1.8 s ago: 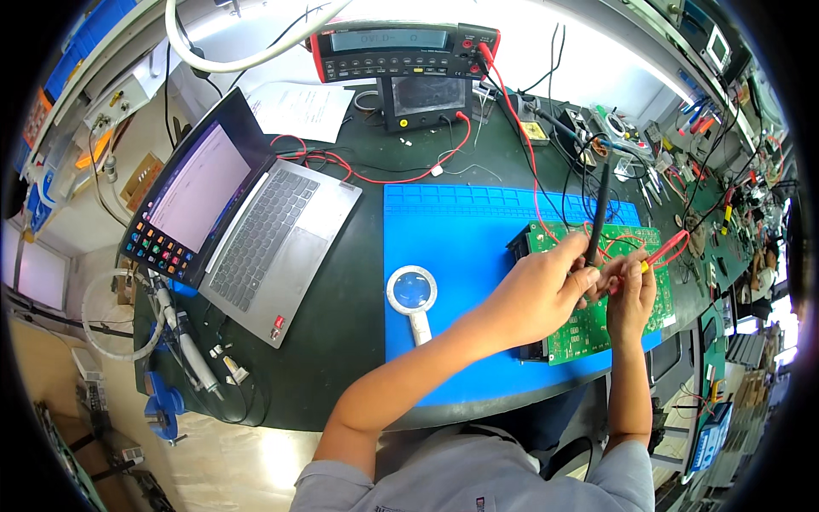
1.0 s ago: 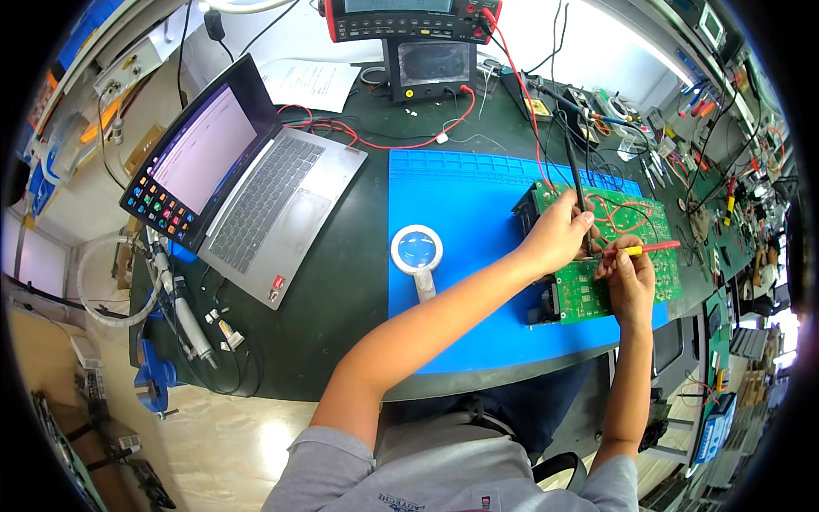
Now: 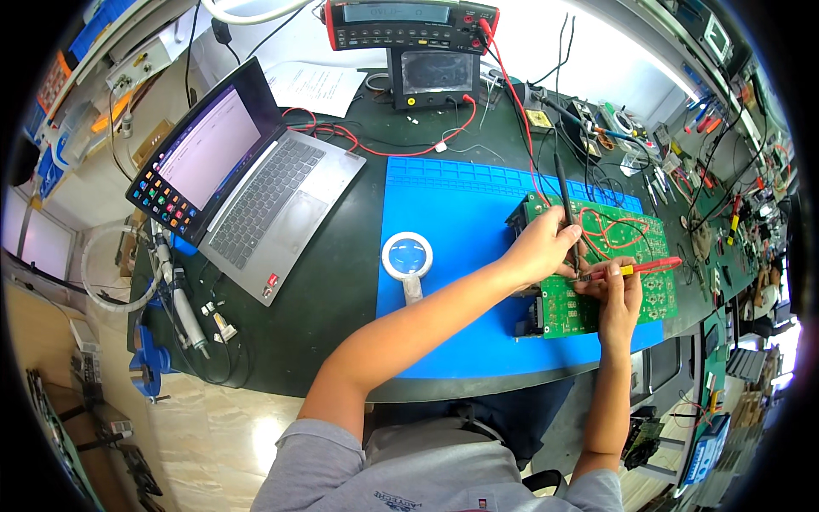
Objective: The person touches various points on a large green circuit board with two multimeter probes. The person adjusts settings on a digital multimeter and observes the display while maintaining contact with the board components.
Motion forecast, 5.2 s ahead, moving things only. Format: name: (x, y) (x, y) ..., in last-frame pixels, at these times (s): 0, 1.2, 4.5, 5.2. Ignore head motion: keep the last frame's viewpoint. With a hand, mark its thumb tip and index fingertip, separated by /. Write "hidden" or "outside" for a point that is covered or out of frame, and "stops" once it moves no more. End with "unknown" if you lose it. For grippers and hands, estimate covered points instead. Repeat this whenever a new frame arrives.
black multimeter probe: (568, 211) (564, 211) (567, 212) (592, 220)
red multimeter probe with yellow band: (632, 269) (631, 268) (631, 267) (656, 284)
left hand: (580, 228)/(580, 231) (575, 227)/(577, 230) (577, 227)/(577, 233) (593, 251)/(591, 248)
right hand: (616, 264)/(609, 267) (612, 264)/(608, 266) (613, 263)/(607, 268) (650, 258)/(636, 246)

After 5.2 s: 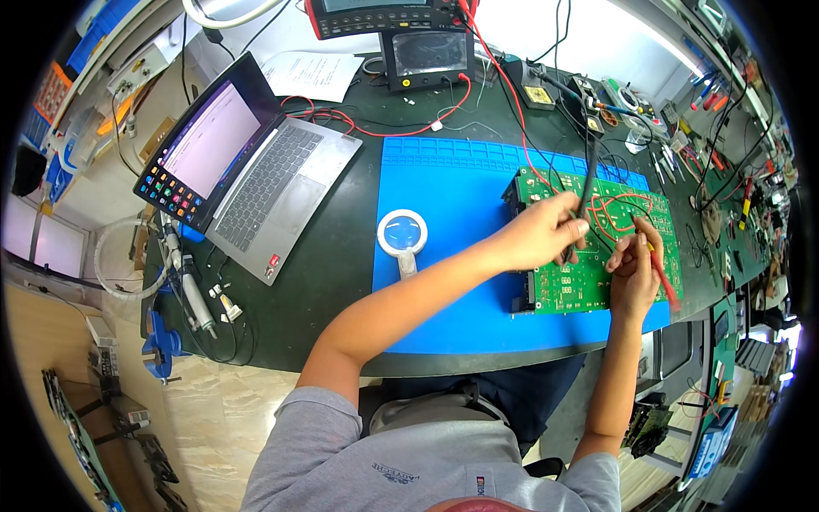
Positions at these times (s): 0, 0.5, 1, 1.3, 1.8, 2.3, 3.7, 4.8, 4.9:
black multimeter probe: (586, 195) (619, 239) (622, 238) (622, 238) (621, 236) (630, 235) (557, 176) stops
red multimeter probe with yellow band: (657, 262) (631, 268) (638, 264) (639, 267) (637, 268) (638, 266) (631, 244) stops
left hand: (587, 226)/(586, 223) (598, 268)/(589, 256) (353, 29)/(333, 31) (337, 26)/(315, 26) (328, 29)/(313, 32) (590, 268)/(578, 249) (570, 206)/(566, 208) (573, 209)/(571, 211) unknown
right hand: (650, 235)/(635, 223) (619, 241)/(604, 239) (632, 233)/(614, 238) (631, 233)/(613, 240) (628, 234)/(611, 243) (632, 234)/(614, 235) (609, 237)/(606, 239) stops

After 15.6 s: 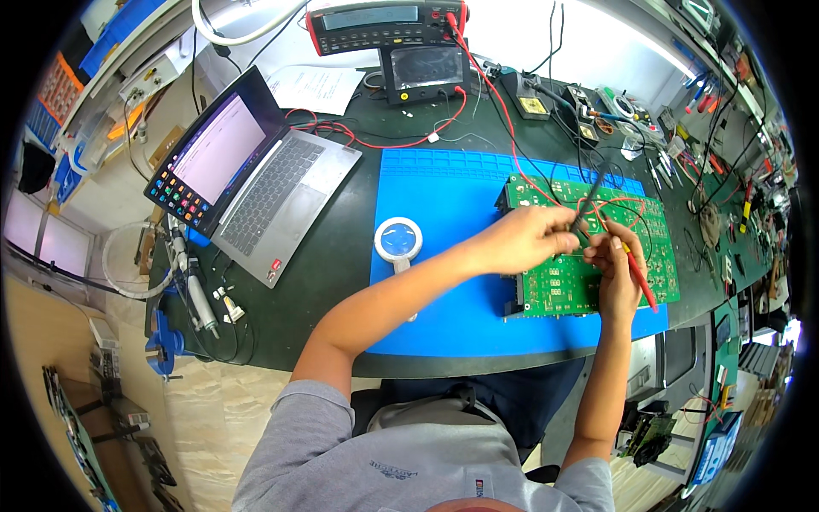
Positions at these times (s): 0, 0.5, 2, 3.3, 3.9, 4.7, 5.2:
black multimeter probe: (584, 211) (618, 244) (618, 241) (550, 187) stops
red multimeter probe with yellow band: (632, 265) (627, 265) (629, 266) (622, 248) (621, 247) (621, 248) hidden
left hand: (570, 243)/(580, 229) (567, 226)/(569, 210) (518, 143)/(514, 146) (561, 213)/(563, 210) stops
right hand: (618, 238)/(609, 223) (618, 241)/(602, 243) (621, 237)/(604, 240) (595, 241)/(591, 239) stops

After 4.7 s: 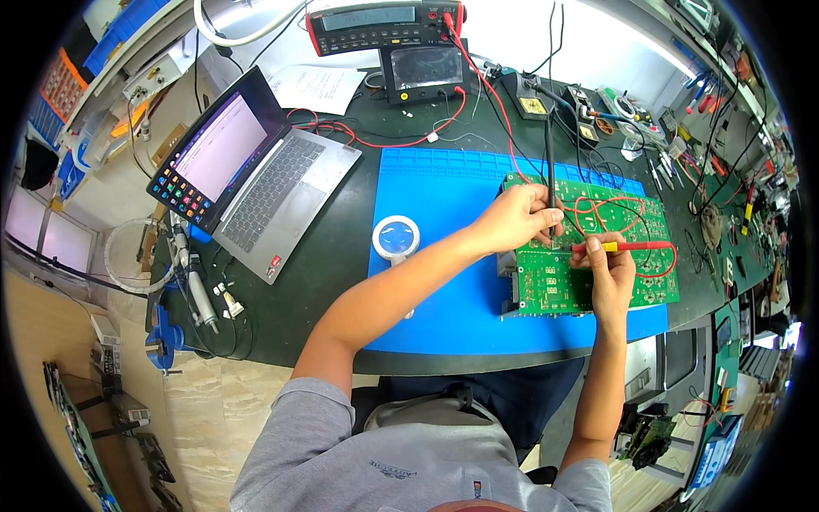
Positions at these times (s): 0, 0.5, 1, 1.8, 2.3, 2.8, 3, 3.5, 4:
black multimeter probe: (552, 183) (551, 182) (552, 183) (589, 221) (613, 239) (591, 236) (568, 200) (558, 166) (557, 159)
red multimeter probe with yellow band: (618, 247) hidden hidden (665, 219) (673, 217) (639, 206) (640, 214) (573, 247) (564, 248)
left hand: (561, 214)/(562, 213) (561, 214)/(562, 215) (561, 214)/(562, 216) (568, 258)/(578, 256) (576, 274)/(576, 279) (565, 289)/(568, 278) (547, 249)/(554, 251) (573, 203)/(573, 210) (567, 203)/(567, 221)

